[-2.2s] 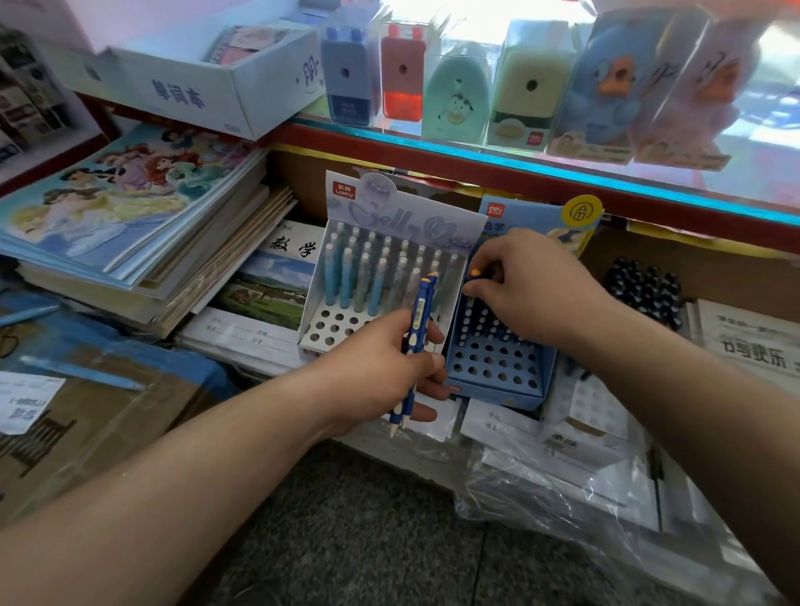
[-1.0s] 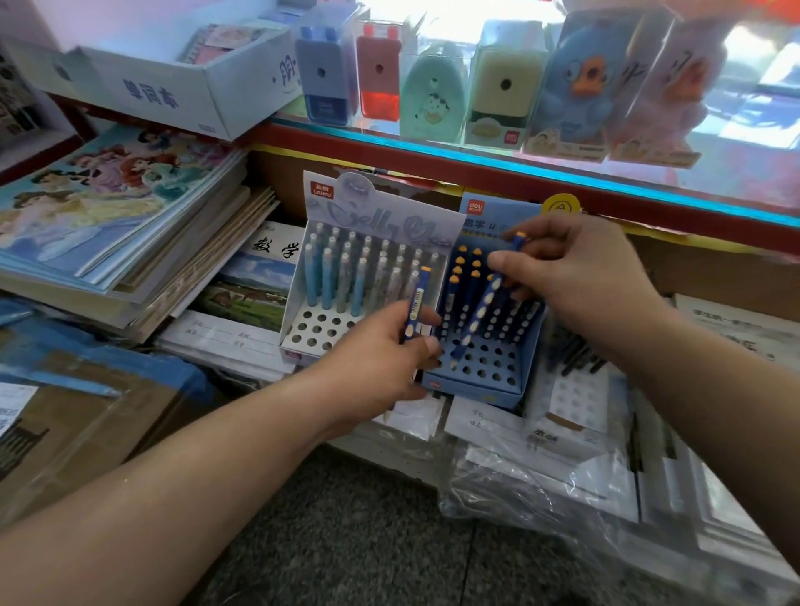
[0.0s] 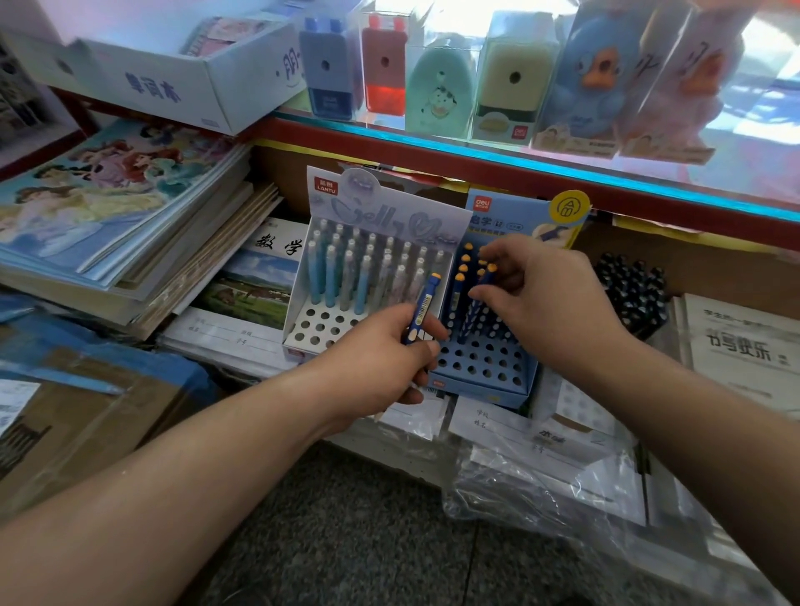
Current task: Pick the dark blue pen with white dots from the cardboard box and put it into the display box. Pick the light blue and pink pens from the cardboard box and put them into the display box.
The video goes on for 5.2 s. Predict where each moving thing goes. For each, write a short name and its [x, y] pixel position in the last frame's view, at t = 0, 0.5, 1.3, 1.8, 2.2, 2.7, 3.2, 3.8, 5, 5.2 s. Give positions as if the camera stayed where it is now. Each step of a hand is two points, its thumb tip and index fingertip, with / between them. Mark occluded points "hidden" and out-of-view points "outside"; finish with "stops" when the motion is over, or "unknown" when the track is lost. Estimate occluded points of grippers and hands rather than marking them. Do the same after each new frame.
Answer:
dark blue pen with white dots: [421, 312] [424, 315] [421, 313] [445, 326] [521, 291] [503, 307] [489, 309] [485, 318] hidden hidden
left hand: [433, 338]/[447, 333] [436, 342]/[447, 337] [434, 340]/[445, 337] [457, 348]/[471, 342] [448, 342]/[442, 318] [441, 373]/[445, 337] [443, 378]/[448, 348] [444, 382]/[450, 344] unknown
right hand: [470, 283]/[476, 253] [466, 266]/[478, 250] [453, 290]/[471, 276] [447, 289]/[450, 284] [525, 252]/[532, 246] [506, 270]/[510, 263] [477, 276]/[496, 265] [479, 296]/[487, 270] outside outside

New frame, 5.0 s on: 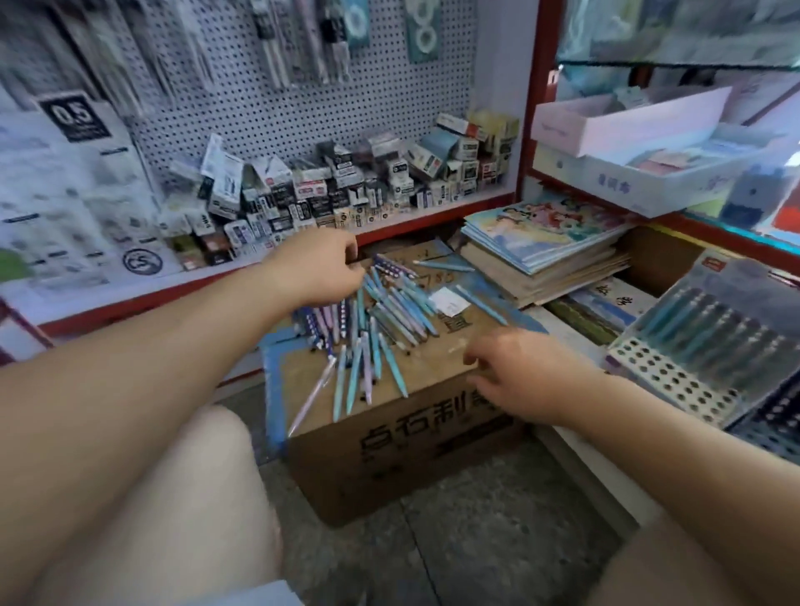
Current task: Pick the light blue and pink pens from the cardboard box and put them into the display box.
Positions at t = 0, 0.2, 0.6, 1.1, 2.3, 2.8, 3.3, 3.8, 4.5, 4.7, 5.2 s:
light blue pen with white top: [392, 365] [392, 365] [388, 363] [342, 338] [326, 349] [322, 356] [325, 355] [319, 353] [305, 359] [307, 359] [311, 354]
light blue pen with white top: [375, 347] [375, 347] [375, 347] [375, 347] [335, 373] [331, 380] [334, 380] [331, 378] [317, 383] [319, 383] [323, 380]
pink pen with white top: [368, 369] [368, 369] [368, 369] [368, 369] [368, 369] [359, 366] [369, 359] [320, 345] [310, 356] [312, 356] [315, 350]
teal pen with white top: [354, 377] [354, 377] [354, 377] [354, 377] [354, 377] [354, 377] [354, 377] [354, 377] [368, 364] [363, 366] [322, 349]
left hand: [367, 267]/[354, 264] [326, 305]/[322, 308] [321, 362]/[317, 360] [351, 331]/[359, 349] [332, 350]/[338, 348] [329, 359]/[333, 353] [332, 357]/[336, 351] [326, 352]/[333, 345] [316, 362]/[319, 353] [317, 363]/[320, 353] [320, 357]/[326, 345]
right hand: [462, 372]/[460, 358] [432, 382]/[429, 373] [385, 360]/[394, 353] [340, 351]/[343, 345] [345, 357]/[354, 360] [357, 378]/[364, 360] [367, 370]/[373, 357] [320, 358]/[320, 348] [363, 361]/[363, 349] [359, 364]/[362, 348] [321, 347]/[326, 343]

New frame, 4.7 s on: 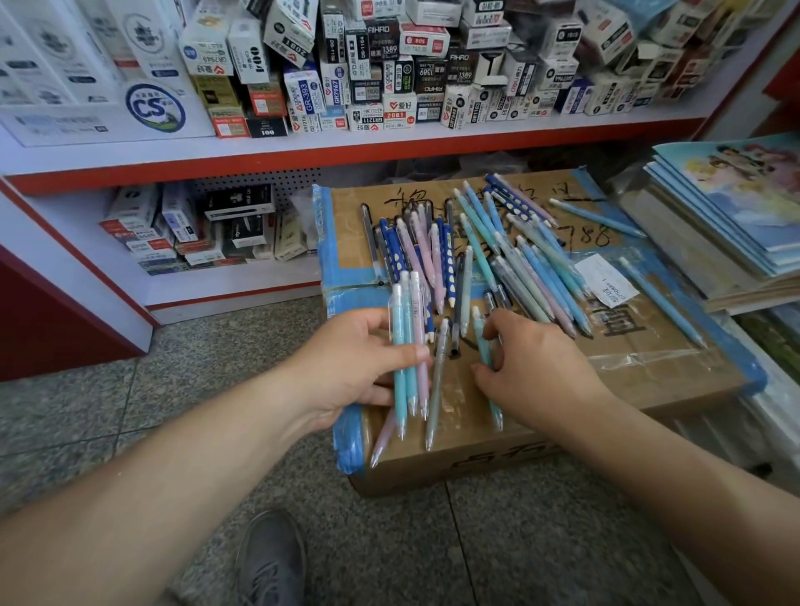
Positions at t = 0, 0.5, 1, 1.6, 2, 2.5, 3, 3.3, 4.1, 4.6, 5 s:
light blue pen with white top: [409, 345] [419, 341] [406, 342] [394, 333] [370, 332] [365, 341] [371, 346] [363, 345] [467, 334] outside outside
light blue pen with white top: [399, 360] [408, 358] [396, 361] [390, 343] [366, 342] [360, 360] [365, 360] [356, 358] [458, 346] outside outside
pink pen with white top: [420, 345] [429, 338] [416, 342] [404, 331] [381, 326] [373, 341] [377, 347] [367, 345] [483, 342] outside outside
teal pen with white top: [486, 369] [442, 341] [421, 356] [407, 337] [384, 333] [368, 348] hidden hidden hidden hidden hidden
pale grey pen with white top: [436, 385] [436, 385] [436, 385] [436, 385] [448, 388] [426, 355] [380, 351] [372, 349] [503, 353] outside outside
pink pen with white top: [385, 434] [385, 434] [385, 434] [385, 434] [385, 434] [385, 434] [385, 434] [385, 412] [580, 396] outside outside
left hand: [427, 357]/[426, 335] [434, 351]/[441, 329] [422, 351]/[434, 333] [412, 339]/[427, 321] [389, 335]/[400, 315] [386, 351]/[400, 329] [390, 358]/[409, 329] [381, 358]/[400, 328] [490, 349]/[509, 317] outside outside
right hand: [477, 361]/[485, 336] [440, 337]/[446, 329] [423, 348]/[426, 346] [417, 358]/[426, 338] [419, 394]/[438, 392] [427, 358]/[442, 346] [396, 357]/[400, 350] [400, 349]/[405, 343] [549, 345]/[571, 281] outside outside

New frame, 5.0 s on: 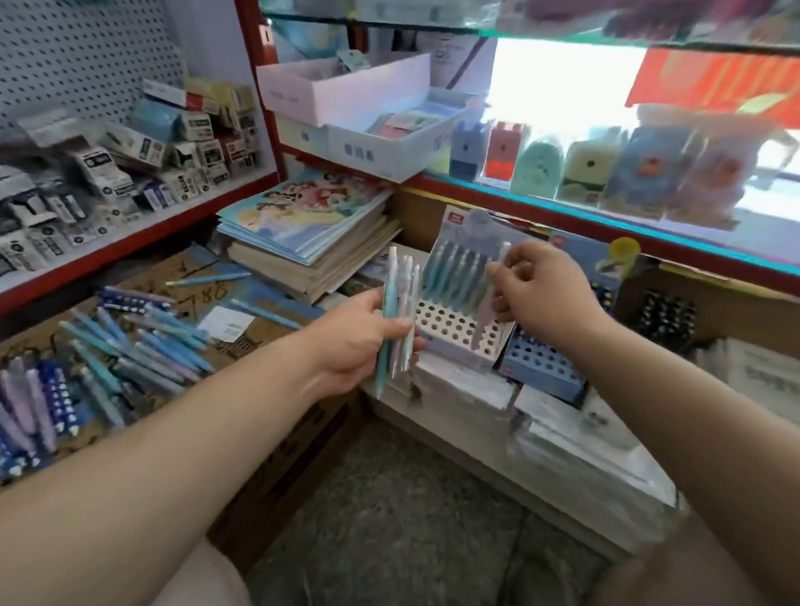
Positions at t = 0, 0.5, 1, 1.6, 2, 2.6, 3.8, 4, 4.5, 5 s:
light blue pen with white top: [390, 319] [410, 300] [439, 331] [447, 332] [445, 328] [460, 326] [446, 326] [444, 323] [443, 323] [427, 322]
light blue pen with white top: [385, 327] [407, 307] [435, 339] [443, 340] [441, 335] [455, 333] [441, 332] [440, 331] [438, 331] [422, 329]
pink pen with white top: [400, 317] [419, 301] [447, 333] [455, 334] [453, 332] [468, 330] [454, 328] [453, 328] [451, 328] [434, 331]
pale grey pen with white top: [410, 319] [425, 292] [455, 321] [465, 322] [462, 319] [481, 318] [507, 288] [505, 289] [504, 294] hidden
pink pen with white top: [490, 297] [507, 283] [513, 281] [514, 280] [506, 286] hidden hidden hidden hidden hidden
left hand: [409, 325]/[415, 298] [425, 308]/[432, 284] [453, 340]/[463, 315] [459, 341]/[470, 319] [457, 337]/[468, 313] [471, 338]/[491, 314] [459, 336]/[470, 311] [458, 334]/[468, 309] [455, 335]/[465, 308] [437, 331]/[455, 305]
right hand: [490, 262]/[493, 272] [520, 268]/[527, 265] [526, 263]/[534, 256] [524, 261]/[533, 256] [519, 262]/[526, 262] [485, 289]/[490, 295] [501, 271]/[521, 271] [505, 270]/[519, 265] [506, 280]/[523, 273] [444, 288]/[453, 287]

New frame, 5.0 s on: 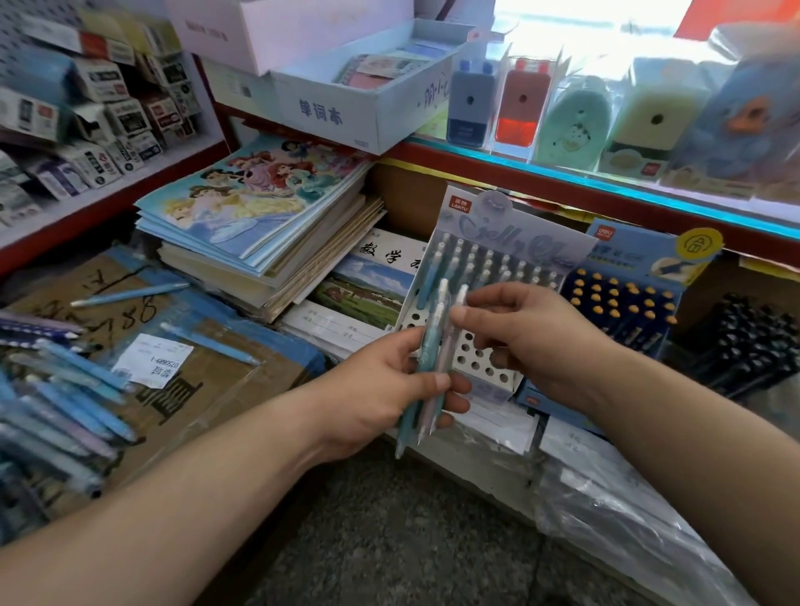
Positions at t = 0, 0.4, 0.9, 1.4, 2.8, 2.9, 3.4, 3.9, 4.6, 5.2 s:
light blue pen with white top: [426, 362] [370, 363] [367, 358] [367, 357] [380, 351] [383, 354] [391, 350] [410, 342] [463, 299] [455, 295]
light blue pen with white top: [420, 372] [359, 374] [359, 366] [360, 366] [369, 364] [374, 364] [381, 366] [396, 369] [390, 372] [389, 373]
pink pen with white top: [436, 375] [378, 367] [377, 358] [379, 360] [457, 286] [454, 282] [437, 296] stops
teal pen with white top: [444, 356] [444, 311] [425, 276] [426, 276] [424, 290] stops
left hand: [441, 377]/[465, 335] [389, 372]/[397, 346] [380, 360]/[388, 334] [382, 364]/[391, 343] [394, 361]/[399, 343] [397, 364]/[404, 348] [403, 365]/[411, 347] [416, 372]/[428, 350] [419, 369]/[421, 343] [416, 368]/[422, 348]
right hand: [448, 313]/[459, 305] [450, 264]/[454, 264] [428, 235]/[422, 225] [430, 236]/[430, 221] [466, 253]/[479, 254] [454, 259]/[470, 256] [431, 286]/[451, 269] [430, 271]/[438, 290] [475, 254]/[486, 261] [454, 270]/[471, 258]

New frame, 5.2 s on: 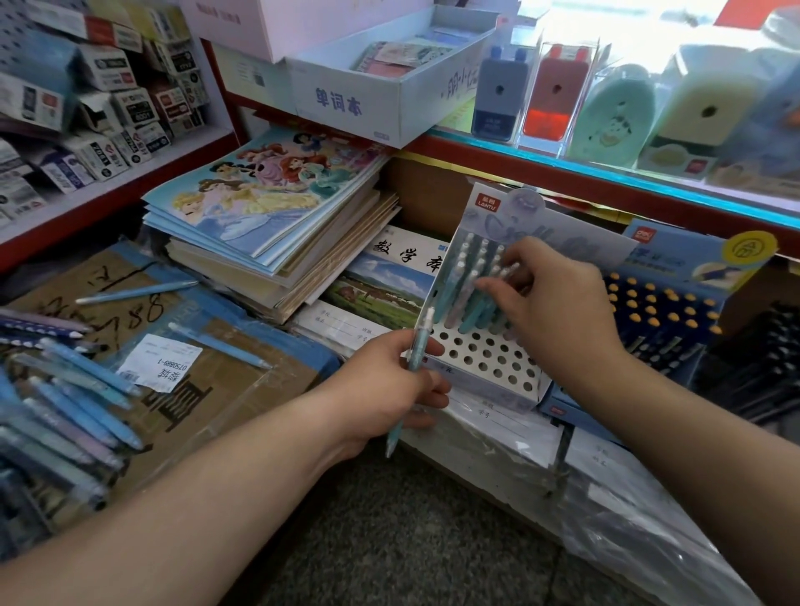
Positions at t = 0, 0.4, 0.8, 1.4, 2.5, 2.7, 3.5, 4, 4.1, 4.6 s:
light blue pen with white top: [410, 381] [412, 377] [448, 382] [507, 299] hidden hidden hidden hidden hidden hidden
light blue pen with dark tip: [219, 345] [219, 345] [219, 345] [219, 345] [219, 345] [219, 345] [205, 341] outside outside outside
light blue pen with dark tip: [136, 292] [136, 292] [136, 292] [136, 292] [136, 292] [136, 292] [136, 292] [136, 292] [136, 292] [77, 303]
left hand: [439, 377]/[444, 355] [436, 371]/[446, 349] [468, 382]/[483, 339] [437, 355]/[420, 316] [119, 407]/[108, 384] outside outside outside outside outside
right hand: [481, 273]/[499, 260] [476, 284]/[487, 270] [451, 322]/[467, 335] [515, 270]/[521, 259] [192, 523]/[199, 473] outside/[94, 594] [203, 354]/[213, 344] outside [49, 341]/[44, 342] [97, 298]/[101, 298]

